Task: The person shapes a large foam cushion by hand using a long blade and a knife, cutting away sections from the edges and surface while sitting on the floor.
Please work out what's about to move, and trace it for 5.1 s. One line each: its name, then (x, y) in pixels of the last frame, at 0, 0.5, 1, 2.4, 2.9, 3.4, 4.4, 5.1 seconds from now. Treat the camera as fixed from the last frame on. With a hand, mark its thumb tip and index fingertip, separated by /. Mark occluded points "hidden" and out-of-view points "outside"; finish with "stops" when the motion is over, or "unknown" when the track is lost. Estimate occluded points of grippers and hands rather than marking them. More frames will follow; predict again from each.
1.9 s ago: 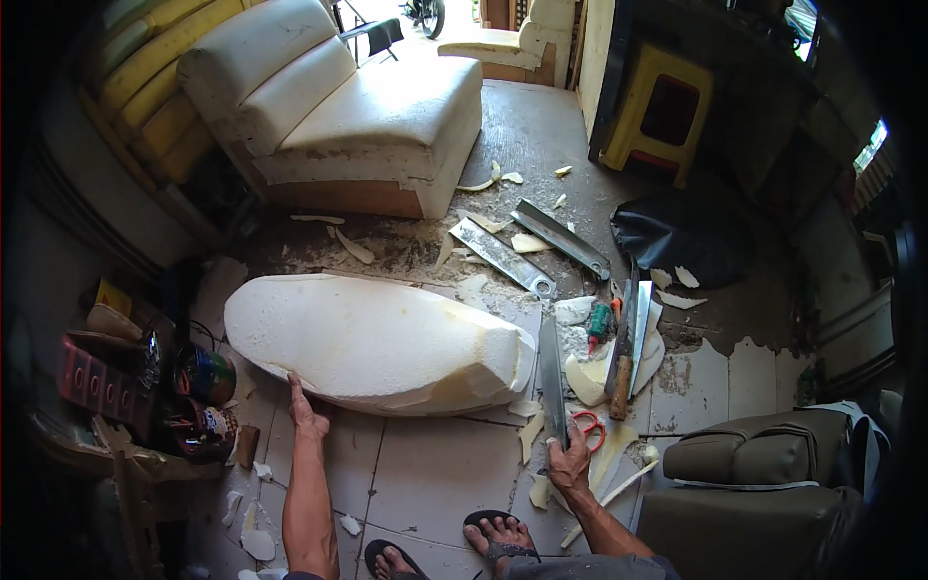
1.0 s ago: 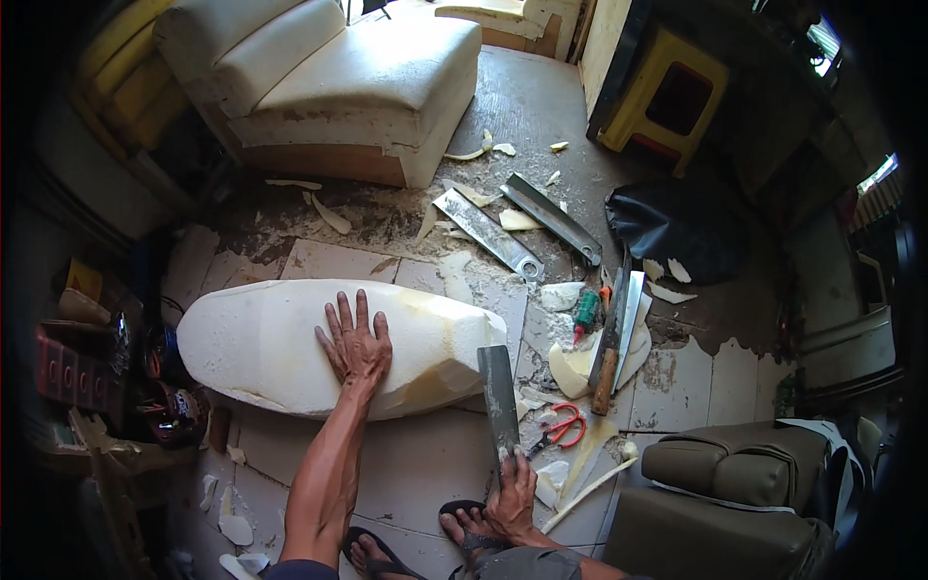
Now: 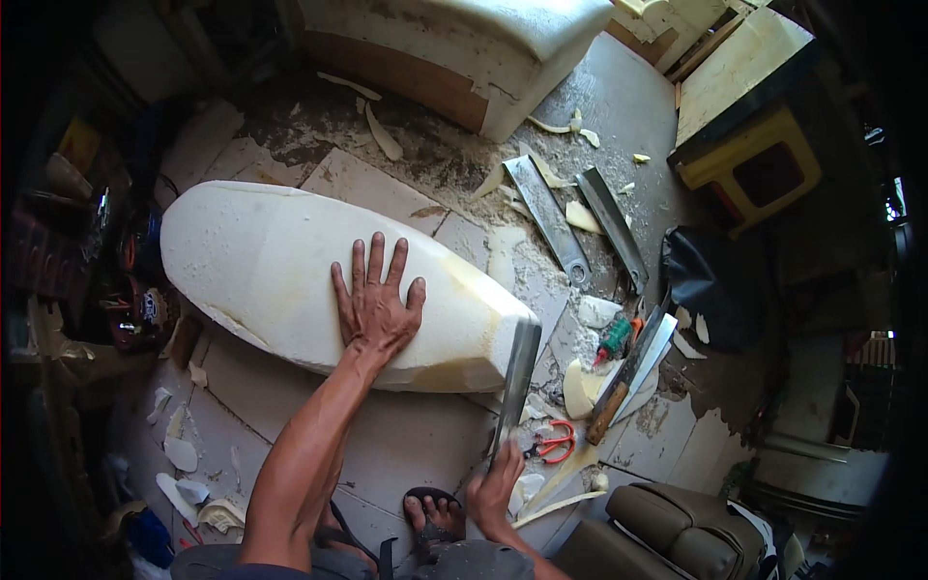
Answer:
long flat metal rasp blade: (516, 389) (535, 335) (538, 345) (517, 398) (513, 378) (529, 298) (510, 369) (506, 396)
large white foam cushion: (342, 284) (342, 273) (346, 275) (331, 279) (330, 265) (332, 265) (337, 264) (334, 271)
right hand: (491, 446)/(510, 411) (494, 466)/(512, 431) (501, 453)/(523, 419) (500, 439)/(518, 400) (493, 437)/(514, 402) (500, 399)/(520, 362) (477, 457)/(503, 420) (491, 388)/(514, 348)

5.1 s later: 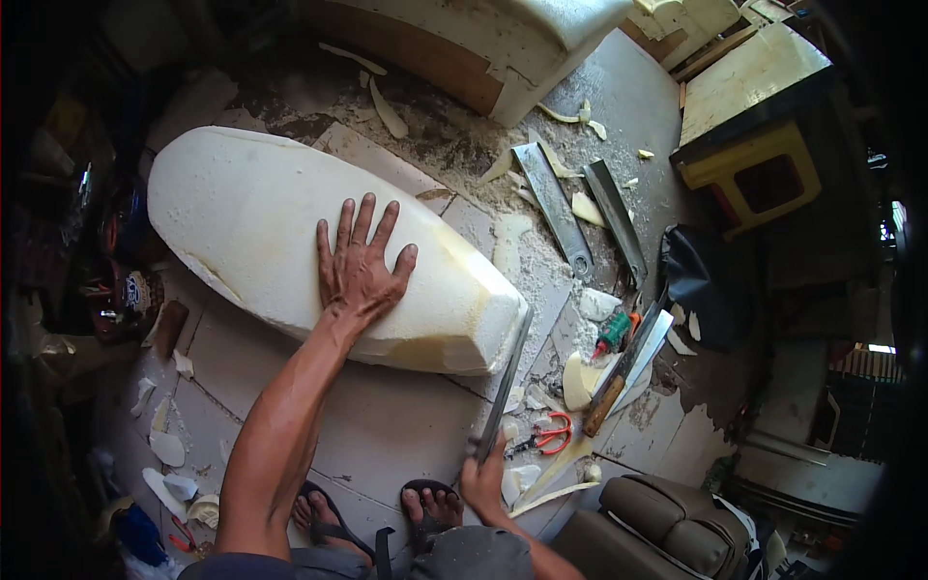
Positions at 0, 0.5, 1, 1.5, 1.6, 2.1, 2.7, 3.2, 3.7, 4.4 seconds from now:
long flat metal rasp blade: (506, 383) (496, 376) (532, 280) (493, 353) (531, 259) (503, 352) (498, 374) (529, 282) (523, 285) (483, 346)
large white foam cushion: (332, 251) (327, 238) (337, 227) (330, 226) (342, 227) (324, 224) (317, 224) (330, 219) stops
left hand: (405, 233)/(389, 187) (405, 230)/(388, 184) (405, 212)/(385, 166) (393, 211)/(375, 165) (400, 213)/(384, 169) (389, 216)/(372, 173) (395, 217)/(375, 170) (408, 215)/(390, 169) (401, 210)/(384, 166) (389, 209)/(370, 165)
right hand: (490, 374)/(515, 333) (455, 451)/(482, 416) (472, 416)/(502, 383) (454, 428)/(478, 390) (496, 364)/(519, 326) (484, 416)/(500, 370) (483, 413)/(500, 371) (484, 414)/(508, 378) (464, 424)/(487, 390) (435, 419)/(468, 385)

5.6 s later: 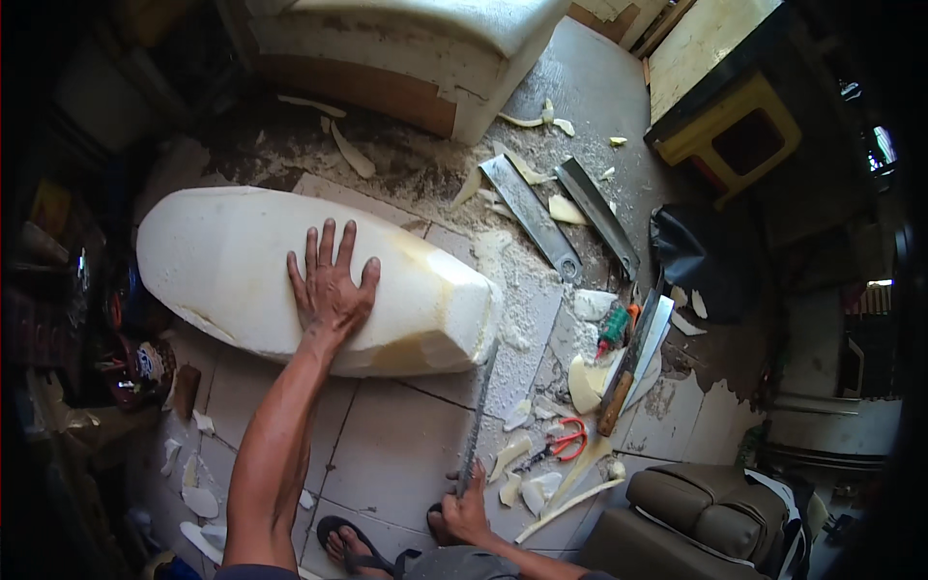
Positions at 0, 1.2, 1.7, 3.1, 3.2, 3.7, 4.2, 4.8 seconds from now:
long flat metal rasp blade: (477, 416) (479, 375) (489, 279) (444, 381) (490, 291) (454, 362) (464, 354) (476, 326)
left hand: (371, 265)/(347, 225) (353, 264)/(336, 224) (367, 263)/(352, 222) (335, 249)/(318, 215) (354, 250)/(338, 212) unknown
right hand: (466, 461)/(485, 413) (473, 456)/(482, 410) (478, 429)/(490, 388) (420, 437)/(443, 401) (446, 395)/(471, 360) (421, 419)/(448, 383) (442, 442)/(464, 398) (463, 402)/(476, 366)

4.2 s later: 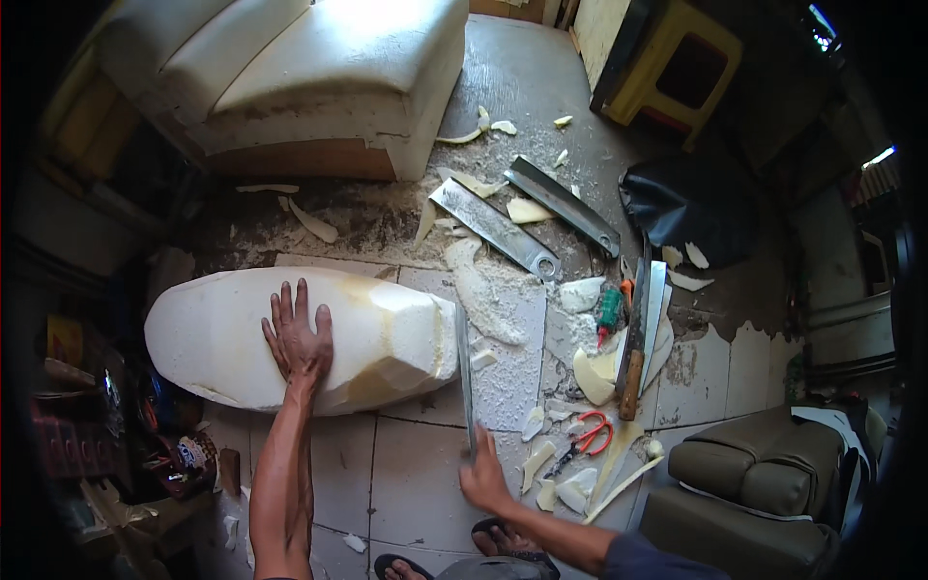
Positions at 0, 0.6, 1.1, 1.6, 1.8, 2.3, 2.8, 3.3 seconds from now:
long flat metal rasp blade: (467, 378) (471, 348) (468, 342) (479, 378) (468, 336) (455, 298) (532, 334) (484, 445)
right hand: (468, 466)/(477, 420) (478, 423)/(483, 386) (463, 431)/(472, 390) (486, 430)/(489, 387) (489, 412)/(488, 370) (484, 413)/(489, 371) (519, 410)/(536, 386) (533, 488)/(531, 469)

